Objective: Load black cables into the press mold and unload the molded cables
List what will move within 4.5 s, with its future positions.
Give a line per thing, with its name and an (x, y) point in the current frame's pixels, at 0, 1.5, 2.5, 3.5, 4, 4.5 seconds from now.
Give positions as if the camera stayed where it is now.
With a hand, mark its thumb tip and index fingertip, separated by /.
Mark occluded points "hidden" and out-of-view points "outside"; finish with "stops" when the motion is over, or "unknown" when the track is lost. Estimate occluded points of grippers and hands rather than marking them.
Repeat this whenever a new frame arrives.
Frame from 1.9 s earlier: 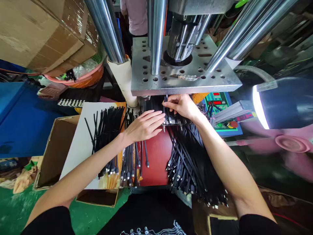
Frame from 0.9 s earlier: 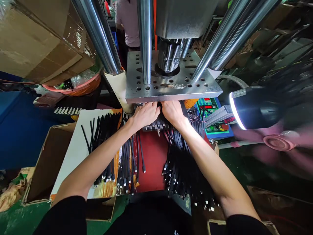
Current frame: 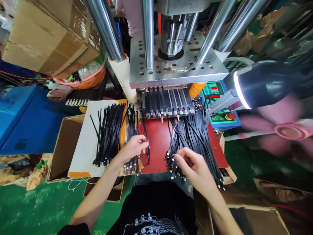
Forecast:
pair of black flat cables: hidden (161, 137) (168, 103) (173, 100) stops
left hand: (149, 144)/(148, 147) (162, 106)/(161, 111) (175, 121)/(177, 109) (153, 123)/(151, 125) (136, 136)/(137, 135) (151, 146)/(151, 147)
right hand: (173, 153)/(178, 164) (158, 163)/(167, 173) (175, 96)/(174, 93) (187, 127)/(187, 123) (199, 143)/(197, 152) (169, 164)/(171, 175)

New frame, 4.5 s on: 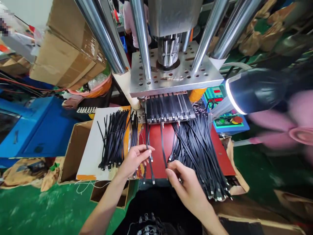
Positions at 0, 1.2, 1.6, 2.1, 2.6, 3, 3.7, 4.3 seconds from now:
black flat cable: (150, 159) (168, 157) (167, 155) (169, 152) (182, 107) (179, 107) (181, 109) (182, 111)
black flat cable: (164, 150) (169, 161) (173, 156) (172, 152) (189, 106) (185, 107) (187, 108) (188, 111)
left hand: (152, 151)/(152, 152) (174, 152)/(174, 158) (173, 146)/(173, 152) (177, 137)/(169, 142) (174, 99)/(173, 98) (179, 122)/(183, 114) (187, 128)/(187, 113) (182, 97)/(181, 95)
right hand: (167, 170)/(170, 180) (165, 164)/(164, 173) (168, 160)/(165, 166) (165, 158)/(168, 168) (184, 108)/(196, 115) (179, 100)/(185, 105) (197, 113)/(186, 109) (186, 94)/(180, 93)

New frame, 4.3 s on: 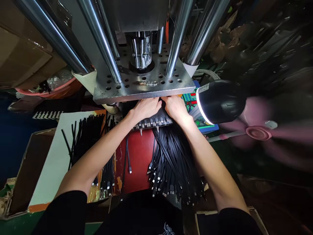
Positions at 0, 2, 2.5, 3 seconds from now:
black flat cable: (162, 114) (165, 108) hidden hidden
black flat cable: (168, 114) (170, 107) hidden hidden

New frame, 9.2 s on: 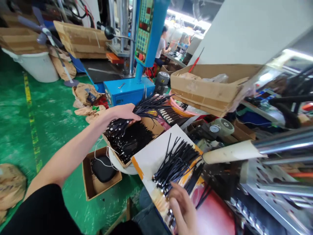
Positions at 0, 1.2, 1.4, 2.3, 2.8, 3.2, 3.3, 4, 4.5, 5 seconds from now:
bundle of black cables: (137, 112) (198, 200) (199, 203) (209, 205) stops
bunch of molded black cables: hidden (263, 211) (263, 211) (252, 203) outside outside outside (194, 218) (181, 159) (181, 159)
left hand: (140, 121)/(133, 123) (199, 196)/(202, 182) (201, 201)/(204, 187) (198, 215)/(199, 206) outside outside outside outside (186, 194)/(182, 173) outside
right hand: (167, 190)/(165, 176) (207, 179)/(210, 172) (207, 200)/(205, 190) (286, 197)/(275, 190) outside outside unknown

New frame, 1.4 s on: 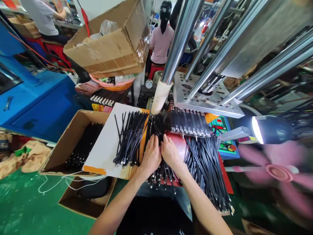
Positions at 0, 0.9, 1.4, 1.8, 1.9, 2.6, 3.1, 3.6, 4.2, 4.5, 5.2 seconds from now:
bunch of molded black cables: (189, 122) (185, 121) (198, 167) (194, 189) (191, 188) (154, 166) (133, 132) stops
black plastic runner scrap: hidden hidden (217, 153) (260, 164) (301, 173) hidden hidden hidden hidden hidden hidden
pair of black flat cables: hidden hidden hidden hidden hidden hidden hidden (167, 189) (190, 190) (198, 179) (196, 170)
left hand: (159, 148)/(158, 137) (150, 163)/(152, 156) (187, 171)/(180, 150) (218, 206)/(203, 217) (217, 207)/(203, 219) (163, 194)/(156, 201) (133, 159)/(128, 146) (172, 163)/(173, 166) (197, 176)/(194, 183) (207, 190)/(209, 205) (207, 164)/(211, 170)
right hand: (163, 143)/(161, 137) (193, 105)/(188, 105) (236, 152)/(228, 151) (262, 164)/(253, 162) (285, 178)/(279, 176) (161, 164)/(154, 159) (165, 153)/(168, 152) (174, 196)/(183, 208) (191, 198)/(194, 209) (200, 199)/(195, 200) (199, 171)/(194, 172)

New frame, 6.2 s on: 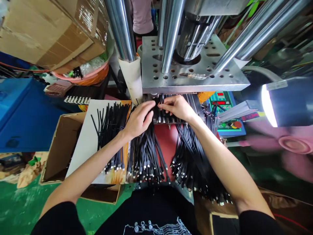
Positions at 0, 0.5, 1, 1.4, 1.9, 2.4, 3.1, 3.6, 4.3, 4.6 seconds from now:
pair of black flat cables: hidden hidden hidden hidden hidden (155, 194) (171, 173) (189, 175) (183, 168) (178, 160)
left hand: (154, 118)/(159, 109) (159, 122)/(163, 118) (162, 129)/(163, 116) (164, 121)/(163, 107) (159, 101)/(161, 96) (150, 206)/(150, 187) (173, 189)/(178, 194) (188, 203)/(193, 221) (195, 173)/(189, 177) (191, 162)/(179, 163)
right hand: (155, 104)/(164, 111) (157, 103)/(160, 103) (158, 103)/(159, 103) (171, 110)/(163, 104) (168, 96)/(163, 92) (149, 201)/(152, 216) (184, 192)/(175, 200) (187, 189)/(177, 183) (175, 177)/(172, 184) (171, 169)/(172, 181)

